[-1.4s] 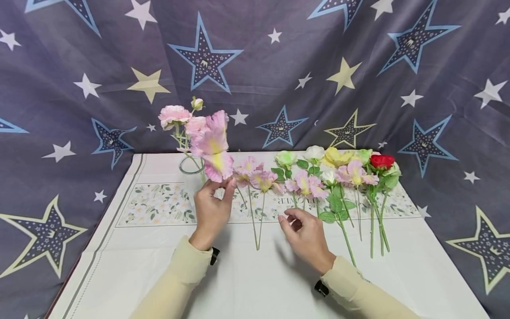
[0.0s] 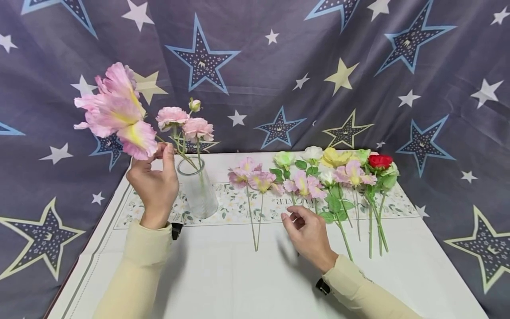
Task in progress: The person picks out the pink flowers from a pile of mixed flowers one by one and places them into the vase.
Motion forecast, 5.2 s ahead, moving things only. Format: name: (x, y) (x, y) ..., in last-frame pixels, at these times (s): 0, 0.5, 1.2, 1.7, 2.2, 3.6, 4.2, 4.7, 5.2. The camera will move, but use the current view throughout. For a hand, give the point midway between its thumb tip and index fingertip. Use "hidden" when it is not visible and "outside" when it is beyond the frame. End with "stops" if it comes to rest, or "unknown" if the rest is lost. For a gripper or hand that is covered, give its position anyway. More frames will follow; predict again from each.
pink iris flower: (120, 115) (152, 131) (175, 159) stops
left hand: (164, 145) (176, 161) (179, 174) (185, 192) (193, 200) (229, 205) stops
right hand: (277, 212) (278, 213) (279, 213) (280, 212) (284, 210) (313, 200) (328, 199) (340, 197) (348, 199)

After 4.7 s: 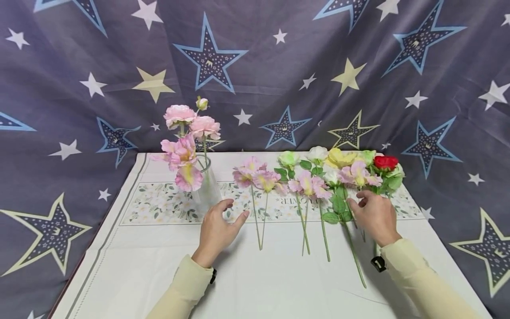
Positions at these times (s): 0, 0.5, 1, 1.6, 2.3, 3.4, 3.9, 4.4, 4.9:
pink iris flower: (359, 177) (359, 177) (359, 177) (359, 177) (358, 175) (355, 158) (349, 158) (341, 159) (329, 158)
right hand: (345, 198) (353, 200) (356, 214) (355, 218) (358, 215) (352, 203) (345, 203) (336, 205) (327, 207)

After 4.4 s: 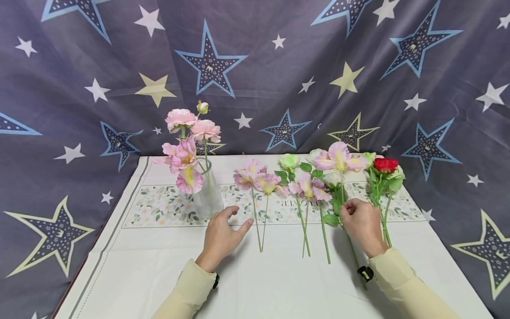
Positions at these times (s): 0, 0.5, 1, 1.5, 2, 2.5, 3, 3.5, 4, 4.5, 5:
pink iris flower: (339, 160) (328, 160) (316, 161) (306, 162) (296, 164) (285, 166) (274, 169) (269, 173) (264, 176) (258, 179) (256, 178)
left hand: (240, 213) (239, 213) (240, 212) (242, 212) (245, 212) (249, 213) (254, 211) (261, 209) (266, 207) (264, 205) (261, 203)
right hand: (336, 207) (326, 208) (316, 211) (306, 212) (300, 214) (292, 216) (284, 218) (278, 221) (272, 225) (267, 229) (267, 227)

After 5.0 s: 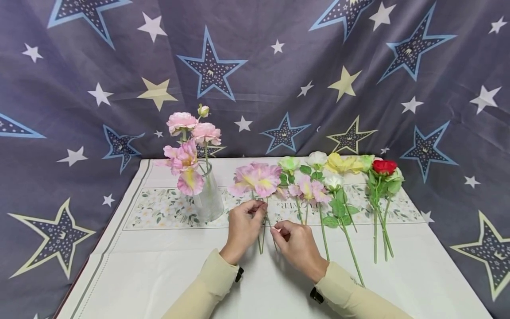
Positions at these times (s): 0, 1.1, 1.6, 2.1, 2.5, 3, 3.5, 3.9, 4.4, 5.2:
pink iris flower: (256, 180) (232, 165) (208, 149) (186, 138) (170, 131) (184, 144) (184, 157) (188, 160) (193, 161) (193, 161)
left hand: (261, 204) (231, 185) (212, 173) (191, 162) (180, 159) (188, 167) (191, 174) (191, 183) (205, 195) (235, 207)
right hand: (266, 228) (283, 220) (284, 219) (285, 218) (286, 217) (286, 218) (285, 218) (286, 217) (290, 216) (296, 213)

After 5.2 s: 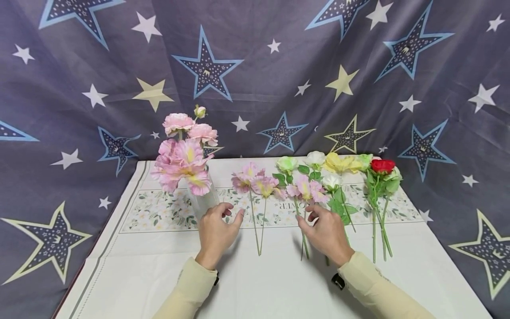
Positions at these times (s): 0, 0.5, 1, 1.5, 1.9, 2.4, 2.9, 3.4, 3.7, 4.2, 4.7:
pink iris flower: (306, 190) (306, 190) (306, 190) (306, 190) (306, 190) (305, 190) (303, 187) (301, 180) (299, 175) (299, 169) (294, 168)
left hand: (232, 209) (237, 210) (238, 210) (237, 210) (237, 211) (237, 211) (237, 212) (237, 212) (238, 212) (239, 212) (242, 215)
right hand: (294, 214) (297, 215) (298, 221) (298, 228) (299, 229) (301, 230) (305, 225) (300, 218) (299, 216) (297, 213) (292, 214)

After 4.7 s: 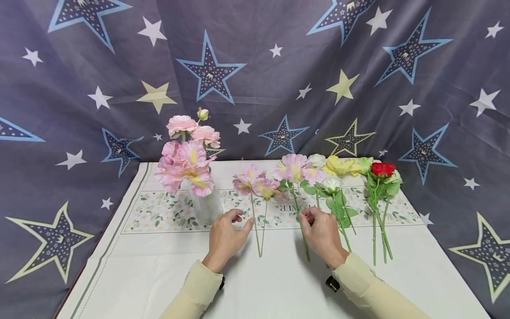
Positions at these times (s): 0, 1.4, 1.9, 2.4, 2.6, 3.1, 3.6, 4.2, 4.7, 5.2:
pink iris flower: (296, 170) (275, 173) (270, 176) (265, 180) (264, 181) (261, 182) (258, 180) (246, 171) (230, 164) (208, 155)
left hand: (243, 216) (258, 212) (264, 211) (267, 210) (266, 211) (265, 212) (261, 208) (243, 195) (229, 188) (212, 180)
right hand: (293, 215) (276, 220) (273, 222) (269, 226) (268, 227) (265, 229) (267, 227) (274, 225) stops

